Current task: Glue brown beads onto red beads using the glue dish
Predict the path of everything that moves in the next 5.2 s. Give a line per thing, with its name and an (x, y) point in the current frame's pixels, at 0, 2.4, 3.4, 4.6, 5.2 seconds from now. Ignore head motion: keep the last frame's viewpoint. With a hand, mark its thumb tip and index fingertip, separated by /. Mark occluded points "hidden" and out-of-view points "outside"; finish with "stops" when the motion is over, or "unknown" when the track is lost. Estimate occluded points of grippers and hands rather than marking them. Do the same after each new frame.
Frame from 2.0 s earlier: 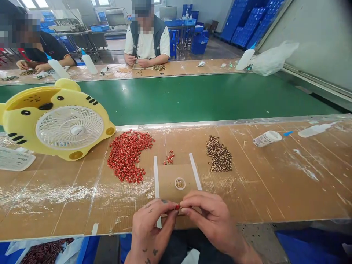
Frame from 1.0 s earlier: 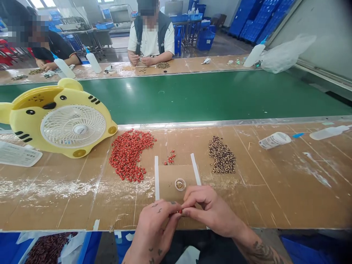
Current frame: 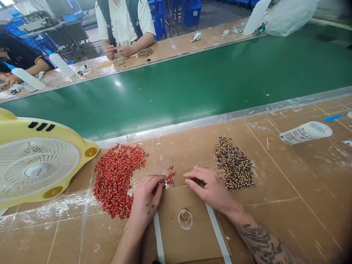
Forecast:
wooden toothpick: (185, 176) hidden hidden (187, 212) (184, 197)
left hand: (161, 183)/(166, 182) (131, 225)/(136, 216) (141, 217)/(147, 215) (175, 200)/(176, 195) (177, 202)/(177, 198)
right hand: (189, 179)/(185, 180) outside (180, 217)/(176, 211) (193, 208)/(194, 212) (193, 191)/(192, 197)

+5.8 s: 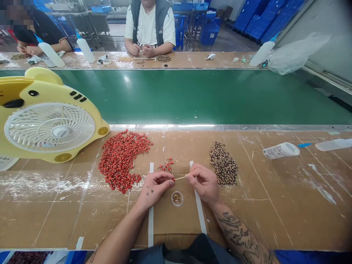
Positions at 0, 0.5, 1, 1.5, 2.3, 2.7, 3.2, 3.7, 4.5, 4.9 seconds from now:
wooden toothpick: (181, 178) (177, 202) (183, 179) (181, 180) hidden hidden hidden hidden hidden hidden
right hand: (188, 175)/(190, 182) (180, 198)/(184, 204) (190, 177)/(189, 181) (187, 178)/(187, 182) (212, 170)/(210, 173) (211, 172)/(211, 179) (176, 180)/(171, 178) (174, 179)/(173, 182) (175, 181)/(171, 183) (171, 179)/(169, 181)

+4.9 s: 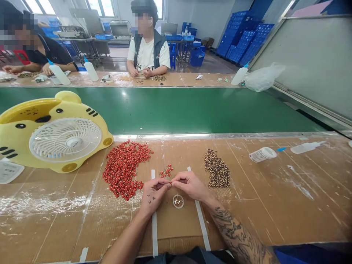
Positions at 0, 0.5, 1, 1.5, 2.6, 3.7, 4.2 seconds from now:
wooden toothpick: hidden (186, 180) hidden hidden (183, 190) (182, 199) hidden
red bead: (171, 183) (172, 170) hidden hidden hidden hidden hidden
brown bead: (172, 183) (173, 171) hidden hidden hidden hidden hidden
left hand: (170, 185)/(171, 184) (169, 173)/(173, 174) (141, 186)/(145, 185) (144, 184)/(145, 188) (171, 188)/(172, 187) (170, 186)/(169, 184) (170, 185)/(169, 184)
right hand: (172, 183)/(170, 185) (187, 179)/(185, 183) (178, 195)/(177, 195) (182, 200)/(182, 203) (188, 188)/(188, 193) (184, 194)/(189, 198) (210, 171)/(207, 171)

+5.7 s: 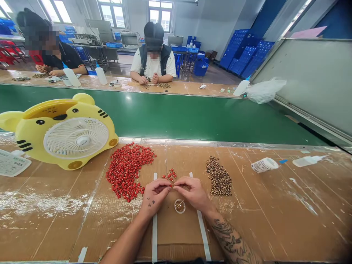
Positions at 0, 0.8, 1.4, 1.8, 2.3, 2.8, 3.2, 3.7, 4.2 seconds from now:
wooden toothpick: hidden hidden hidden hidden hidden (182, 204) (180, 206) (181, 205) (184, 188)
red bead: (171, 186) (172, 187) (173, 189) (170, 185) (171, 178) hidden hidden hidden hidden
brown bead: (173, 186) (173, 187) (174, 189) (171, 185) (172, 179) hidden hidden hidden hidden
left hand: (170, 188)/(172, 186) (170, 188)/(173, 187) (171, 190)/(173, 189) (170, 187)/(171, 187) (169, 181)/(172, 182) (144, 188)/(148, 190) (145, 188)/(148, 192) (171, 188)/(171, 186) (172, 189)/(173, 188)
right hand: (174, 187)/(174, 187) (175, 188)/(172, 188) (175, 189)/(173, 190) (173, 186)/(170, 187) (190, 182)/(186, 181) (182, 201)/(182, 204) (182, 202)/(183, 206) (183, 202)/(189, 208) (191, 187)/(193, 193)

